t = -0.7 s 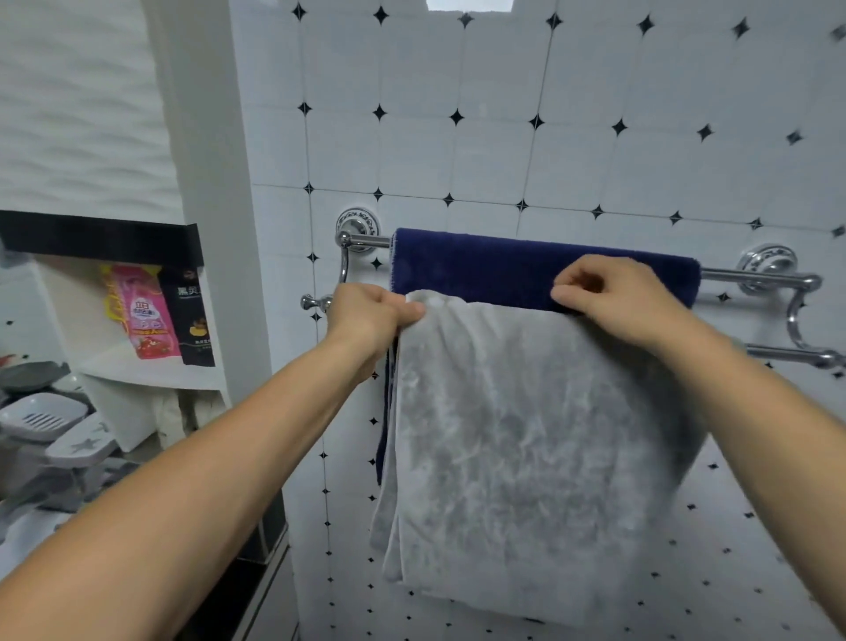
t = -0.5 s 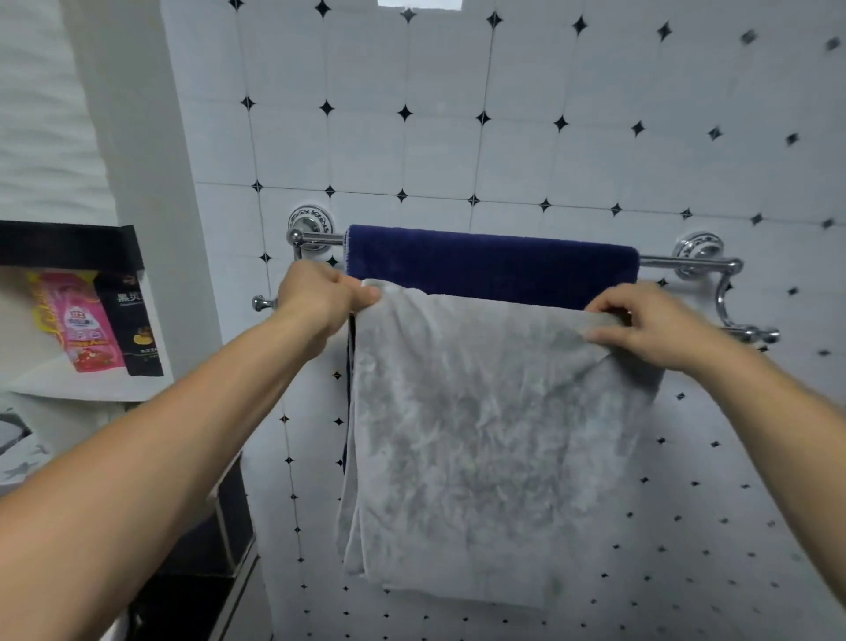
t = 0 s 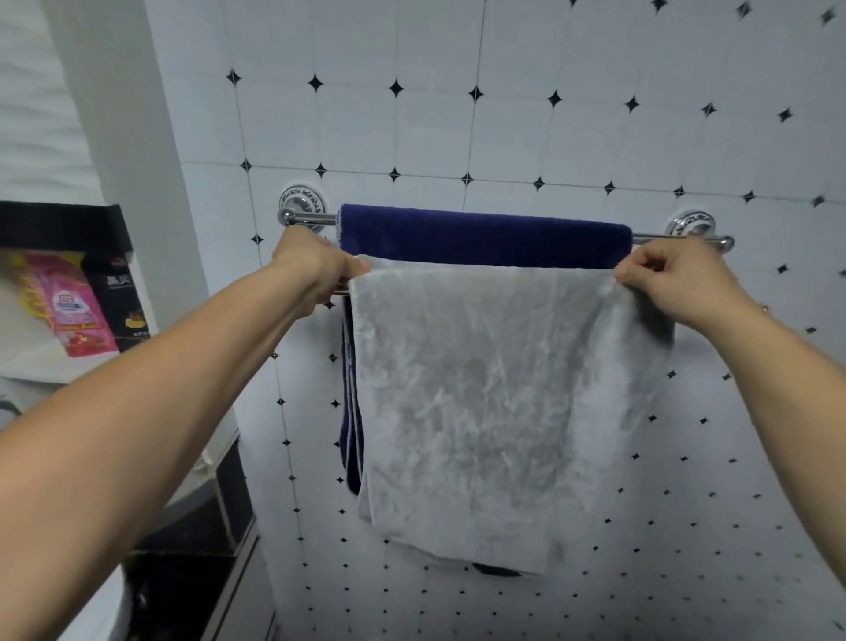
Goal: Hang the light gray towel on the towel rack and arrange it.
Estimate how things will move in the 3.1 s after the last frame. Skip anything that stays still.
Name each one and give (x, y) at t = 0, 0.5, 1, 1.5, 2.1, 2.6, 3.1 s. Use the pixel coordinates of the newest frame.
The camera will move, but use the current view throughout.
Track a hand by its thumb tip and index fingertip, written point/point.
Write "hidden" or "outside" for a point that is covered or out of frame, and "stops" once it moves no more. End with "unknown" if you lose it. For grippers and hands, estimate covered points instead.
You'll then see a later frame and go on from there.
light gray towel: (492, 403) (490, 407) (495, 412) (496, 421) (484, 418) (482, 409) (490, 428)
left hand: (370, 265)/(346, 259) (361, 270)/(351, 264) (385, 394)/(366, 394) (374, 388)/(366, 386) (344, 292)/(347, 314) (376, 317)/(373, 318) (348, 313)/(332, 319)
right hand: (619, 268)/(624, 277) (663, 297)/(676, 301) (603, 389)/(612, 384) (606, 440)/(602, 424) (649, 290)/(644, 310) (616, 343)/(620, 339) (617, 345)/(648, 346)

